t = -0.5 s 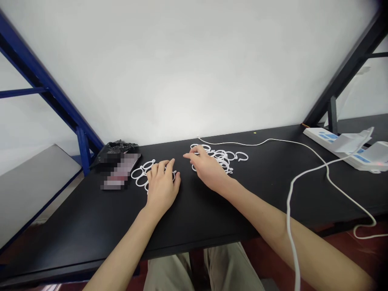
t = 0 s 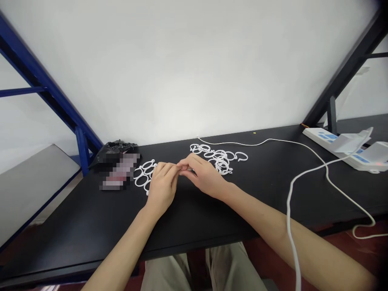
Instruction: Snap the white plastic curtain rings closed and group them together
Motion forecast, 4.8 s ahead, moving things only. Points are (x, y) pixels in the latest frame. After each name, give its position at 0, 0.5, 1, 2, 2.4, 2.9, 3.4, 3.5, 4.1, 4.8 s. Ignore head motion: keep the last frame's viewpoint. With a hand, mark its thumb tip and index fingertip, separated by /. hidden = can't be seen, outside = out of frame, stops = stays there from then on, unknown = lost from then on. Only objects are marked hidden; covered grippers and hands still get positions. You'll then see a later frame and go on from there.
white plastic curtain ring: (191, 166) (187, 166) (186, 168) (174, 171) hidden hidden hidden hidden hidden hidden
white plastic curtain ring: hidden hidden hidden (198, 166) (185, 169) (180, 167) (183, 168) stops
left hand: (178, 170)/(185, 171) (177, 170)/(185, 168) (186, 174)/(185, 171) (175, 174)/(173, 172) (180, 173)/(183, 165) (185, 175)/(186, 175) (185, 174)/(187, 175) (186, 175)/(187, 176) (186, 174)/(187, 175) (189, 176)/(188, 180)
right hand: (182, 171)/(178, 167) (190, 154)/(184, 160) (186, 159)/(185, 164) (194, 168)/(198, 165) (189, 168)/(190, 171) (185, 165)/(184, 162) (186, 161)/(185, 166) (187, 161)/(186, 166) (189, 161)/(185, 165) (188, 160)/(188, 167)

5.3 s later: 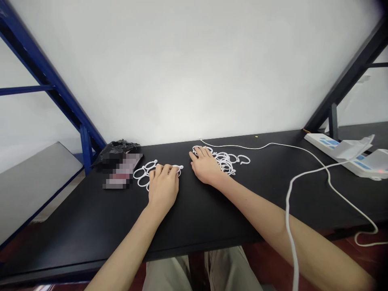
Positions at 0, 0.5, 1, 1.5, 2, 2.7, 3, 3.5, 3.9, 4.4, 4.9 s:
white plastic curtain ring: (198, 150) (196, 152) (193, 157) (189, 162) (190, 159) (181, 159) (180, 156) (179, 159) (182, 160) (183, 162) (182, 168)
left hand: (178, 172)/(179, 169) (178, 173)/(178, 169) (192, 172)/(185, 162) (190, 170)/(191, 168) (187, 165)/(189, 162) (177, 157)/(178, 153) (181, 157)/(176, 150) (177, 158)/(177, 153) (184, 162)/(183, 151) (188, 165)/(184, 155) (190, 169)/(188, 163)
right hand: (194, 162)/(191, 153) (197, 164)/(192, 163) (196, 161)/(192, 161) (191, 159)/(184, 159) (189, 158)/(188, 155) (195, 167)/(196, 166) (183, 169)/(185, 157) (187, 161)/(184, 156) (192, 156)/(186, 158) (192, 157)/(188, 161) (190, 159)/(185, 162)

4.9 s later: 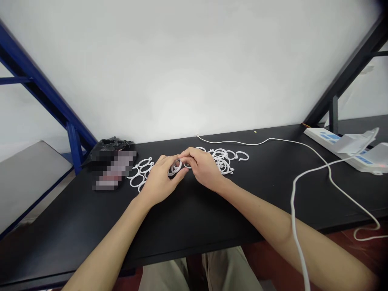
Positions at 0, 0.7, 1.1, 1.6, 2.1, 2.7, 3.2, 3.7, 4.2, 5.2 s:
white plastic curtain ring: (176, 167) (166, 166) hidden hidden hidden hidden hidden hidden hidden hidden
white plastic curtain ring: (189, 164) (189, 164) (188, 168) (180, 163) (173, 160) (177, 163) (179, 164) (179, 164) (178, 165) hidden
white plastic curtain ring: hidden (200, 151) (200, 151) (200, 151) (200, 151) (200, 151) (200, 151) (200, 151) (200, 151) (185, 155)
left hand: (184, 168)/(183, 161) (158, 167)/(166, 161) (153, 166)/(165, 155) (178, 161)/(180, 160) (170, 157)/(174, 157) (183, 165)/(180, 154) (185, 168)/(183, 156) (186, 169)/(185, 158) (184, 167)/(183, 157) (174, 160)/(175, 148)
right hand: (184, 157)/(179, 160) (188, 169)/(188, 171) (185, 170)/(190, 175) (176, 169)/(176, 164) (178, 162)/(174, 160) (184, 159)/(176, 160) (180, 160)/(180, 163) (181, 159)/(180, 164) (179, 159)/(179, 158) (186, 155)/(183, 152)

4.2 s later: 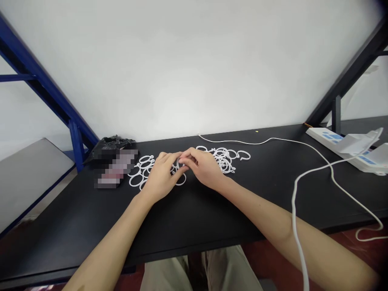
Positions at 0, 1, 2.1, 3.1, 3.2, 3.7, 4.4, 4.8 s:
white plastic curtain ring: (201, 150) (187, 153) (184, 162) (188, 156) (185, 160) (180, 165) (181, 163) (171, 160)
left hand: (185, 166)/(185, 156) (175, 159)/(177, 147) (185, 165)/(186, 168) (179, 163)/(177, 154) (180, 164)/(179, 151) (187, 168)/(188, 156) (188, 168)/(186, 159) (182, 170)/(183, 161)
right hand: (181, 158)/(180, 157) (188, 153)/(185, 151) (185, 155)/(183, 160) (190, 158)/(183, 151) (185, 161)/(179, 155) (181, 158)/(183, 158) (184, 155)/(183, 156) (198, 161)/(196, 159)

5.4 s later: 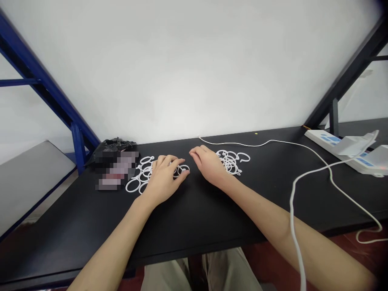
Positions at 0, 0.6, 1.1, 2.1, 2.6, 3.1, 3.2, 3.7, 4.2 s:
white plastic curtain ring: (194, 154) (181, 159) (180, 164) (173, 164) hidden hidden hidden hidden hidden
white plastic curtain ring: hidden hidden hidden hidden (190, 158) (187, 159) (181, 156) (183, 159) (186, 160)
left hand: (187, 171)/(186, 162) (178, 155)/(181, 160) (178, 155)/(182, 162) (172, 161)/(173, 166) (177, 160)/(181, 152) (182, 159)/(182, 160) (178, 156)/(177, 157) (181, 161)/(179, 160) (185, 161)/(187, 165)
right hand: (193, 154)/(191, 156) (186, 157)/(184, 159) (182, 162)/(181, 164) (205, 157)/(207, 157) (189, 155)/(188, 154) (185, 157)/(186, 160) (188, 153)/(185, 161) (187, 151)/(187, 163) (189, 149)/(193, 162)

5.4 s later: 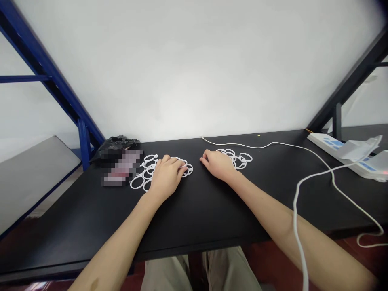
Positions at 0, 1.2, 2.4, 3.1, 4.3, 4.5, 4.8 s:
white plastic curtain ring: hidden (201, 175) (204, 175) (190, 162) (195, 160) (191, 159) (191, 161)
left hand: (186, 167)/(184, 169) (195, 177)/(195, 170) (169, 155)/(175, 155) (194, 171)/(192, 160) (194, 166)/(194, 169) (191, 165)/(190, 171) (191, 166)/(190, 174)
right hand: (202, 158)/(206, 160) (207, 162)/(199, 159) (203, 167)/(201, 169) (188, 162)/(190, 168) (194, 160)/(192, 165) (195, 157)/(188, 152) (192, 155)/(192, 160)

